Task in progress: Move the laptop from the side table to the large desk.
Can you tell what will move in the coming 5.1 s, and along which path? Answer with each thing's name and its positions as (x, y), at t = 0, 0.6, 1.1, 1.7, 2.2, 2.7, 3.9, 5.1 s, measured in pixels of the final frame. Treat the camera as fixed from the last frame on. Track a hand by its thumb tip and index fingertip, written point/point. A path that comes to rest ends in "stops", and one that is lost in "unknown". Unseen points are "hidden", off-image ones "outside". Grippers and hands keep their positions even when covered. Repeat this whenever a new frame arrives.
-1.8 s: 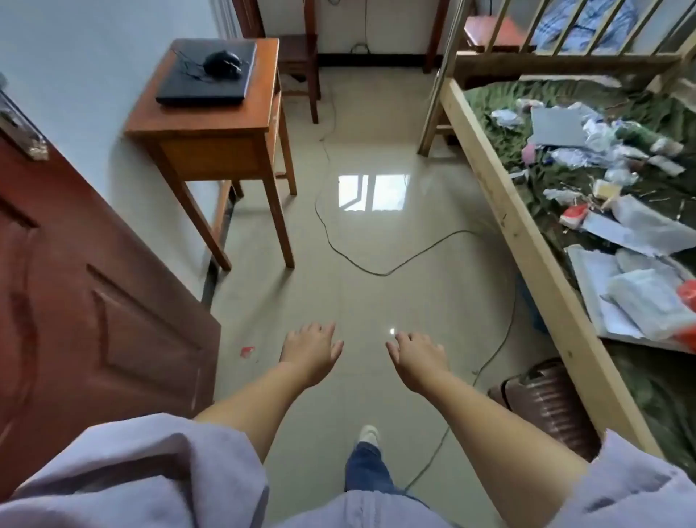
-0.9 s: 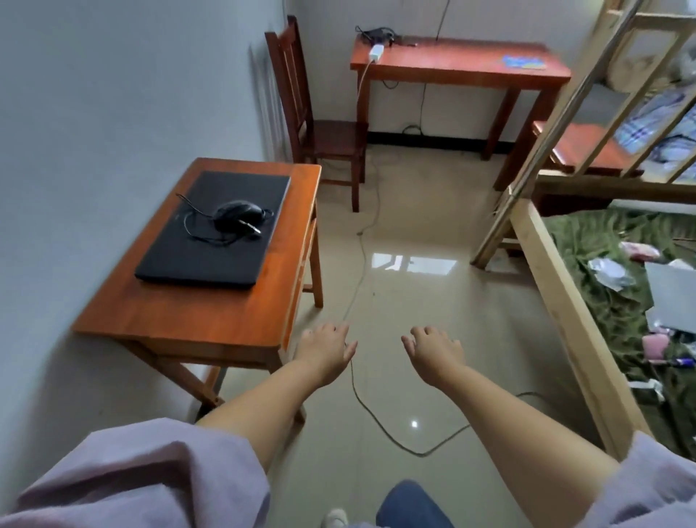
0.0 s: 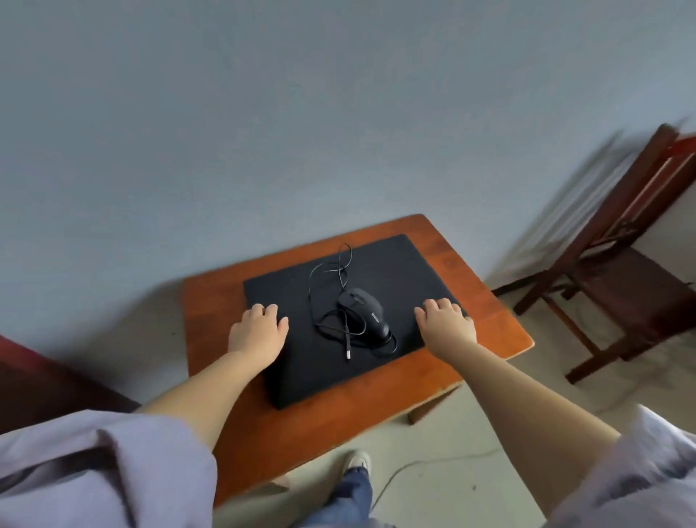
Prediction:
black laptop: (350, 316) (351, 315) (364, 308) (601, 355) outside outside outside outside
black wired mouse: (364, 316) (364, 316) (373, 308) (613, 364) outside outside outside outside
left hand: (284, 317)/(273, 309) (262, 316)/(243, 323) (270, 280)/(264, 311) (533, 261)/(502, 274) outside outside outside outside
right hand: (423, 313)/(426, 309) (424, 273)/(434, 273) (442, 261)/(447, 285) outside outside outside outside outside

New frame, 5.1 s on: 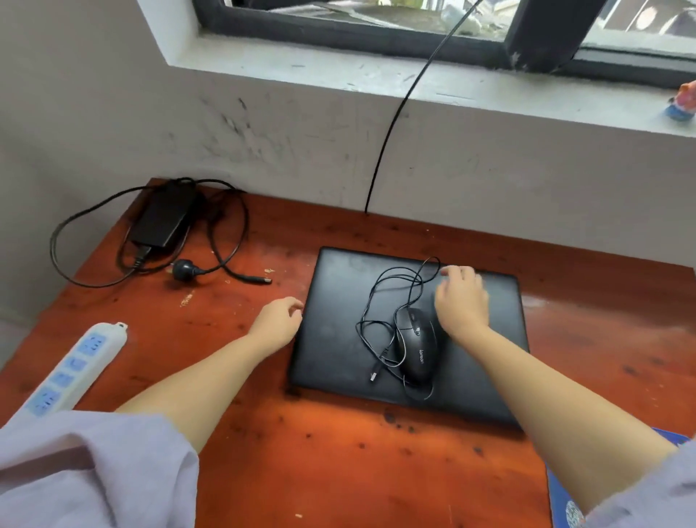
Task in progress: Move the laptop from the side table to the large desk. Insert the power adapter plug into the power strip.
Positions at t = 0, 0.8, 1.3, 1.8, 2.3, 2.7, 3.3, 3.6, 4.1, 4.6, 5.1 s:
black laptop: (411, 332) (415, 336) (412, 327) (412, 324) (417, 334) (420, 341) (398, 327) stops
black power adapter with cord: (165, 216) (166, 214) (164, 209) (160, 207) (164, 211) (164, 214) (167, 218) (171, 218) (139, 223) stops
left hand: (295, 310)/(301, 305) (283, 265)/(284, 262) (305, 247)/(311, 245) (314, 236)/(319, 237) (317, 255)/(315, 252) (316, 261)/(315, 256) (163, 308)/(175, 302) (117, 348)/(97, 328) (117, 355)/(92, 344) (116, 354)/(90, 345) (112, 352)/(87, 340)
right hand: (447, 283)/(446, 273) (318, 236)/(334, 255) (337, 222)/(350, 239) (336, 216)/(346, 229) (330, 231)/(341, 249) (338, 243)/(343, 254) (186, 260)/(196, 270) (178, 260)/(184, 269) (91, 325)/(83, 325) (85, 325)/(80, 325) (84, 326)/(82, 322)

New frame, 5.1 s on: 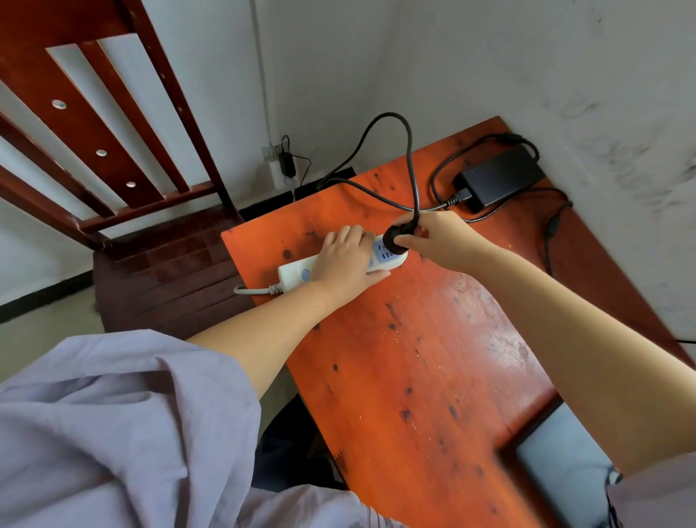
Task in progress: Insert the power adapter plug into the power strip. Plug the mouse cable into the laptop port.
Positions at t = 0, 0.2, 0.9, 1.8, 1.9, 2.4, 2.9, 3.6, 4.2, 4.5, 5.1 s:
left hand: (387, 267)/(369, 233) (387, 266)/(370, 232) (388, 265)/(370, 233) (387, 265)/(364, 240) (386, 265)/(363, 240) (386, 267)/(365, 240) (386, 266)/(364, 240) (385, 265)/(364, 240) (385, 268)/(365, 241) (407, 318)/(410, 300) (658, 488)/(611, 449)
right hand: (399, 235)/(392, 224) (402, 237)/(394, 227) (394, 240)/(388, 227) (393, 242)/(387, 232) (393, 241)/(387, 231) (390, 245)/(386, 238) (382, 238)/(387, 231) (380, 241)/(390, 235) (384, 249)/(393, 238) (504, 322)/(510, 300) outside

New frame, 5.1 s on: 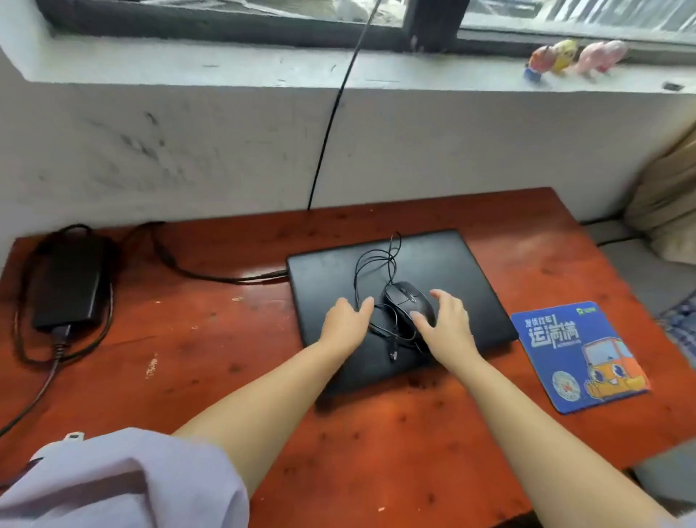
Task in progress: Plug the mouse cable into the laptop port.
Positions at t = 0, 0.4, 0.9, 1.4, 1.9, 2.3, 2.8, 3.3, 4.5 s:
black wired mouse: (409, 305) (424, 292) (580, 262) (608, 324) (639, 319) (631, 316) (618, 316) (620, 305) (632, 294)
left hand: (370, 302)/(349, 307) (375, 306)/(388, 304) (499, 243)/(513, 242) (518, 220)/(529, 219) (552, 208)/(566, 213) (554, 235)/(549, 231) (514, 219)/(519, 216) (529, 226)/(530, 250) (462, 227)/(454, 234)
right hand: (414, 314)/(431, 295) (415, 304)/(434, 281) (558, 266)/(553, 257) (576, 342)/(584, 328) (570, 242)/(561, 247) (556, 233)/(555, 235) (574, 223)/(573, 224) (529, 222)/(520, 217) (537, 223)/(529, 220)

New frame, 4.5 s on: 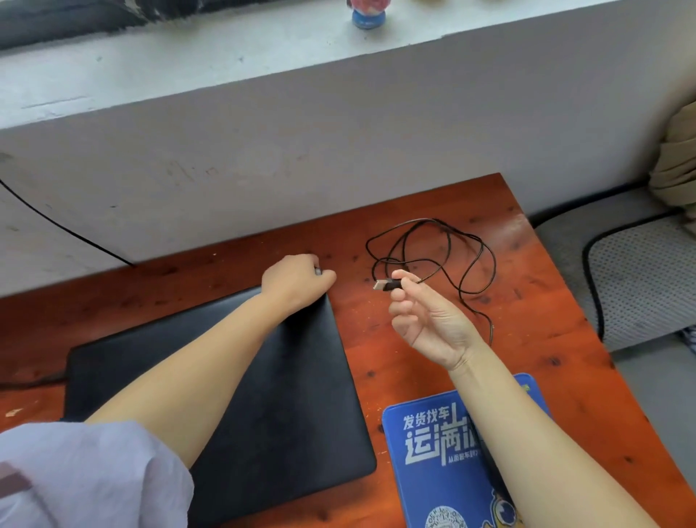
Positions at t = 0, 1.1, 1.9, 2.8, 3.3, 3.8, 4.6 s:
black laptop: (223, 405) (225, 413) (228, 411) (228, 413) (228, 411) (227, 412) (211, 420)
black wired mouse: (495, 463) (489, 446) (492, 452) (500, 449) (498, 451) (497, 451) (491, 458)
left hand: (326, 273)/(313, 284) (316, 265)/(306, 279) (324, 270)/(315, 284) (325, 270)/(318, 283) (323, 266)/(316, 281) (321, 266)/(312, 280) (295, 255)/(293, 275)
right hand: (399, 282)/(392, 275) (403, 286)/(393, 302) (393, 295)/(380, 291) (355, 299)/(361, 315) (345, 290)/(357, 316) (342, 292)/(353, 315) (332, 284)/(346, 308)

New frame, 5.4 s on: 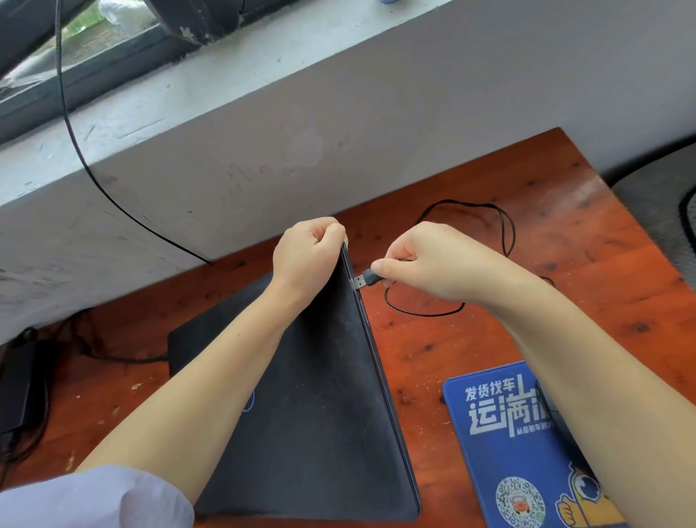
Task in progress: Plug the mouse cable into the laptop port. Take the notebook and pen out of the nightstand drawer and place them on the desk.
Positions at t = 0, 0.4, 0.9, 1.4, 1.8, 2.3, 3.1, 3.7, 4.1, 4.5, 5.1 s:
black laptop: (281, 390) (291, 393) (292, 395) (298, 392) (299, 385) (287, 382) (287, 382) hidden hidden hidden hidden
black wired mouse: (563, 430) (571, 425) (573, 442) (579, 426) (579, 426) (579, 426) (579, 426) (579, 426) hidden hidden hidden
left hand: (333, 230)/(340, 251) (348, 236)/(348, 256) (351, 238)/(347, 260) (366, 244)/(360, 258) (375, 252)/(371, 265) (385, 260)/(375, 259) outside outside outside outside outside
right hand: (371, 262)/(398, 286) (379, 270)/(402, 293) (377, 289)/(384, 279) (403, 250)/(379, 294) (468, 222)/(446, 246) (466, 238)/(448, 247) outside outside outside outside outside

